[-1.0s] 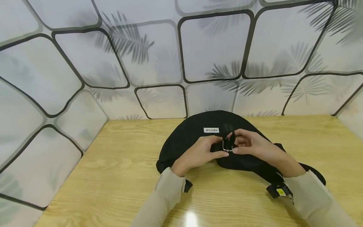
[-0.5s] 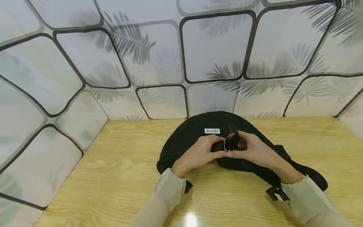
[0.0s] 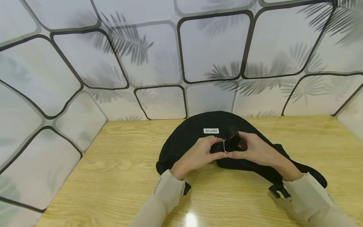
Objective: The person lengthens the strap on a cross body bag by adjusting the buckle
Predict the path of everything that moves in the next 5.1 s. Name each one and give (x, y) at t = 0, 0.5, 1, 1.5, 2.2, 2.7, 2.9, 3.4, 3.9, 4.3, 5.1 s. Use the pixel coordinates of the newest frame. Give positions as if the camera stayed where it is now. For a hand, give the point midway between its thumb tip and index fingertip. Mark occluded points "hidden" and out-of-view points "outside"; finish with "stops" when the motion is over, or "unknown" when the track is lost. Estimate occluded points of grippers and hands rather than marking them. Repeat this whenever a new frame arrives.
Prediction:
black cross body bag strap with metal buckle: (228, 146) (231, 146) (235, 146) (243, 145) (249, 146) (248, 145) (246, 145) (243, 146) (241, 147) (239, 146) (238, 146)
left hand: (227, 147) (223, 148) (217, 149) (211, 149) (204, 150) (215, 145) (225, 145) (242, 149) (240, 150) (238, 149) (241, 147)
right hand: (226, 148) (232, 149) (237, 148) (244, 146) (249, 147) (247, 145) (245, 145) (242, 147) (241, 148) (247, 148) (247, 149)

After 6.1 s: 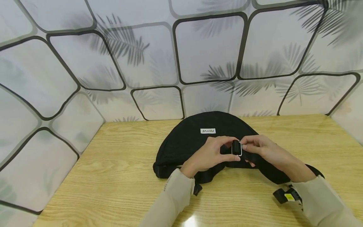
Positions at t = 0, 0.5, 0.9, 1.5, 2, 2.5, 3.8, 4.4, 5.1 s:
left hand: (241, 150) (236, 145) (239, 150) (236, 146) (240, 153) (233, 144) (240, 154) (237, 154) (236, 151)
right hand: (239, 149) (246, 147) (242, 147) (244, 151) (243, 148) (245, 150) (242, 147) (239, 142) (231, 149)

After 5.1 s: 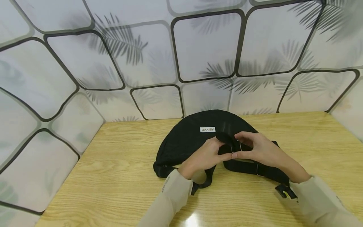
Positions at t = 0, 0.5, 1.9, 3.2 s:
black cross body bag strap with metal buckle: (237, 148) (244, 146) (271, 150) (282, 160)
left hand: (235, 149) (226, 147) (207, 150) (194, 159)
right hand: (231, 147) (242, 146) (269, 152) (279, 162)

